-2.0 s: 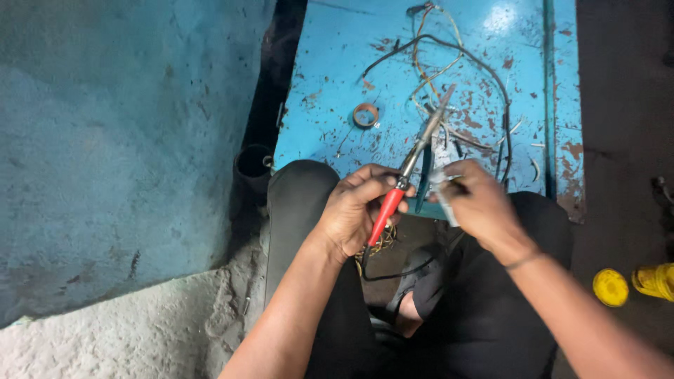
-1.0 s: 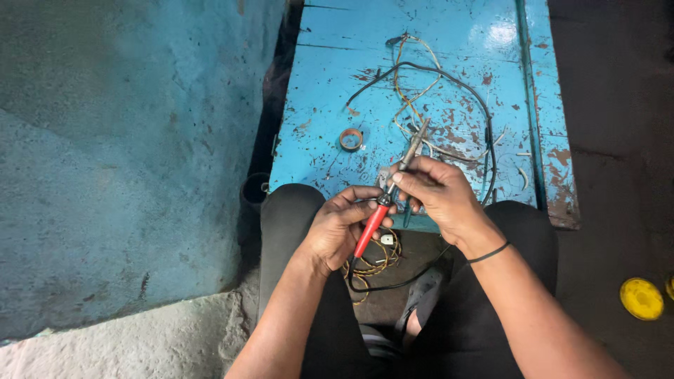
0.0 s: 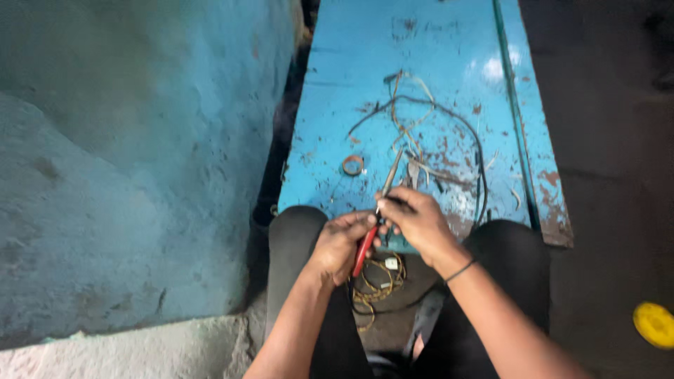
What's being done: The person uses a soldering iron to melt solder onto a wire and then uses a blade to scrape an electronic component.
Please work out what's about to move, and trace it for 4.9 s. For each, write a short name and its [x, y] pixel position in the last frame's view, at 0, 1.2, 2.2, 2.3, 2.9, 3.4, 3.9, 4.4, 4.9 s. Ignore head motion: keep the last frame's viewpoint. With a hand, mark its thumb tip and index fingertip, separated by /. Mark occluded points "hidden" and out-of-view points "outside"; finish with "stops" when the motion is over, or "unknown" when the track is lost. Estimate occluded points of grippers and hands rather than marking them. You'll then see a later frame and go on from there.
red-handled soldering iron: [379, 211] [354, 202] [318, 156] [316, 155] [332, 165] [367, 190] [377, 198] [363, 209] [325, 211]
left hand: [372, 216]/[382, 218] [335, 196]/[362, 203] [299, 136]/[327, 148] [300, 138]/[328, 149] [315, 153]/[346, 162] [361, 191]/[396, 192] [367, 201]/[401, 202] [349, 221]/[367, 234] [316, 222]/[338, 233]
right hand: [380, 204]/[376, 205] [372, 295]/[366, 302] [388, 305]/[382, 312] [388, 306]/[383, 311] [376, 309]/[366, 287] [388, 284]/[378, 276] [392, 284]/[386, 268] [366, 288]/[380, 255] [343, 281]/[345, 255]

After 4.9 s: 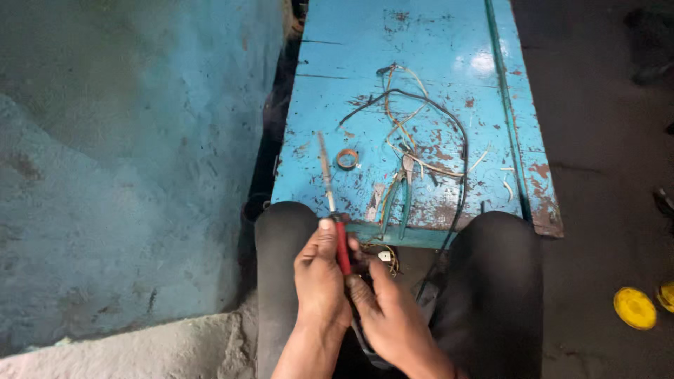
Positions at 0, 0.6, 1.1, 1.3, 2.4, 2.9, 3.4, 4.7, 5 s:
red-handled soldering iron: [334, 213] [352, 219] [396, 224] [412, 237] [348, 222] [416, 224] [458, 222] [390, 308] [387, 307]
small screw: hidden [386, 255] hidden hidden hidden hidden [567, 249] hidden hidden
left hand: [325, 223]/[346, 234] [342, 228]/[361, 232] [389, 237]/[393, 239] [405, 246]/[406, 243] [353, 244]/[334, 242] [419, 244]/[406, 235] [448, 252]/[422, 238] [349, 334]/[401, 319] [346, 331]/[387, 335]
right hand: [352, 282]/[353, 256] [398, 264]/[398, 254] [581, 229]/[583, 226] [626, 295]/[625, 300] [490, 346]/[488, 349] [518, 318]/[514, 323] [580, 247]/[574, 244] [396, 333]/[402, 313] [389, 344]/[393, 321]

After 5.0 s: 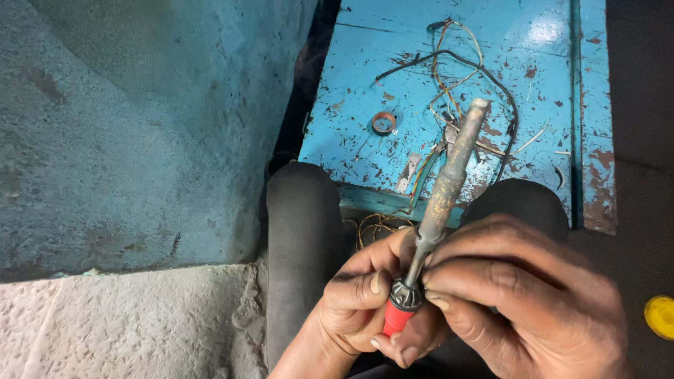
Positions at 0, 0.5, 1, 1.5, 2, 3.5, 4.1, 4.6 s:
red-handled soldering iron: [418, 260] [426, 242] [436, 245] [449, 253] [444, 256] [451, 261] [433, 237] [425, 233]
small screw: hidden hidden hidden hidden [454, 274] hidden hidden [444, 225]
left hand: [373, 278]/[413, 288] [381, 258]/[423, 257] [391, 260]/[432, 262] [401, 263]/[425, 275] [399, 262]/[431, 273] [410, 266]/[451, 282] [399, 245]/[434, 262] [391, 243]/[429, 270]
right hand: [424, 295]/[433, 272] [438, 283]/[442, 260] [443, 275]/[456, 259] [445, 280]/[466, 266] [445, 268]/[477, 264] [476, 298]/[477, 277] [463, 280]/[460, 261] [455, 241]/[423, 220]

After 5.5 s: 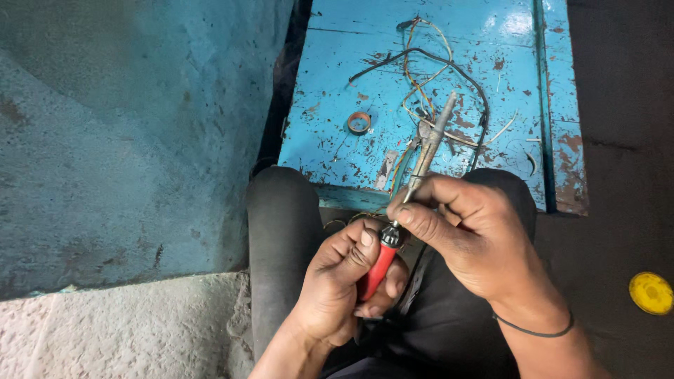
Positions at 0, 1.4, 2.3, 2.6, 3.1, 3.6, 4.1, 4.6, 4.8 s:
red-handled soldering iron: [400, 216] [418, 211] [359, 199] [335, 197] [338, 201] [370, 206] [394, 214] [403, 219] [405, 220]
flat metal blade: [385, 168] [385, 168] [385, 168] [382, 182] [387, 140] [390, 203] [386, 232] [393, 232] [387, 235]
left hand: [367, 228]/[392, 242] [402, 246]/[402, 240] [351, 232]/[352, 227] [322, 229]/[332, 227] [317, 229]/[334, 230] [344, 239]/[361, 239] [364, 246]/[377, 242] [371, 251]/[386, 246] [374, 252]/[388, 246]
right hand: [404, 215]/[394, 210] [429, 249]/[425, 237] [434, 188]/[427, 182] [386, 201]/[380, 168] [410, 131]/[409, 128] [462, 195]/[438, 164] [434, 232]/[439, 206] [442, 233]/[438, 204] [435, 230]/[437, 203]

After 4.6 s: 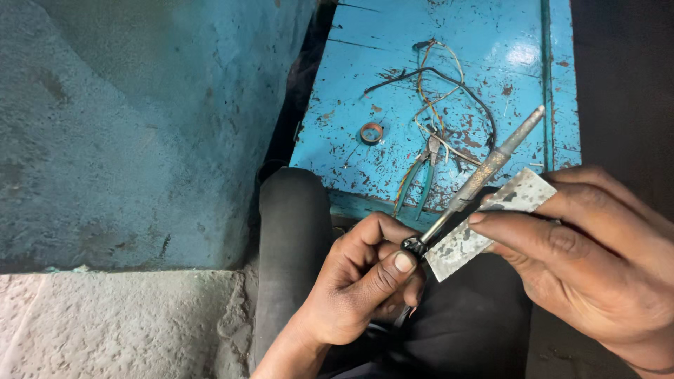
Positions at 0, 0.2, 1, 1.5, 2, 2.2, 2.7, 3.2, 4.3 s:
red-handled soldering iron: [436, 225] [437, 226] [428, 217] [433, 220] [436, 222] [436, 220] [436, 218] [427, 197] [439, 215]
flat metal blade: [490, 224] [490, 227] [491, 225] [463, 244] [436, 239] [438, 235] [441, 232] [449, 233] [447, 244]
left hand: [403, 253]/[415, 250] [405, 254]/[416, 250] [396, 248]/[405, 242] [402, 248]/[409, 247] [407, 250]/[414, 248] [406, 248]/[413, 247] [406, 246]/[412, 245] [404, 231]/[407, 225] [402, 239]/[414, 242]
right hand: [476, 241]/[478, 212] [470, 237]/[480, 210] [527, 234]/[522, 217] [494, 244]/[504, 211] [471, 228]/[472, 218] [472, 227]/[472, 217] [479, 225]/[468, 215] [473, 244]/[449, 218] [485, 246]/[459, 227]

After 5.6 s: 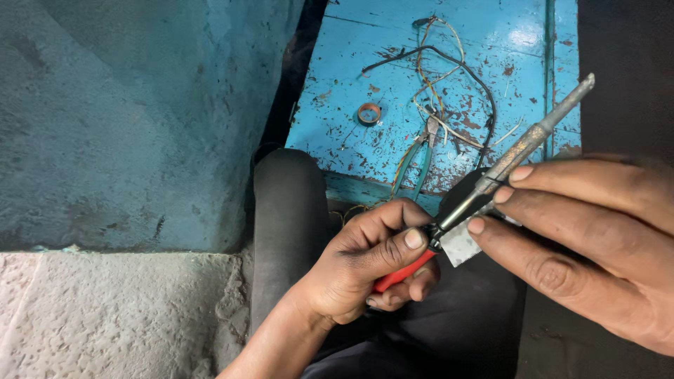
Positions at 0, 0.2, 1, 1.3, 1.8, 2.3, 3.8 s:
red-handled soldering iron: [458, 212] [457, 209] [444, 185] [457, 199] [470, 209] [470, 208] [478, 216]
flat metal blade: [476, 234] [464, 237] [464, 210] [497, 226] [515, 218] [509, 214] [484, 244]
left hand: [415, 230]/[430, 238] [417, 227]/[429, 238] [420, 223]/[421, 213] [413, 222]/[437, 225] [414, 226]/[451, 234] [417, 222]/[436, 252] [435, 234]/[455, 246]
right hand: [497, 261]/[470, 241] [509, 251]/[470, 228] [491, 220]/[484, 188] [514, 215]/[517, 199] [511, 245]/[510, 230] [518, 255]/[511, 235] [518, 256]/[498, 236]

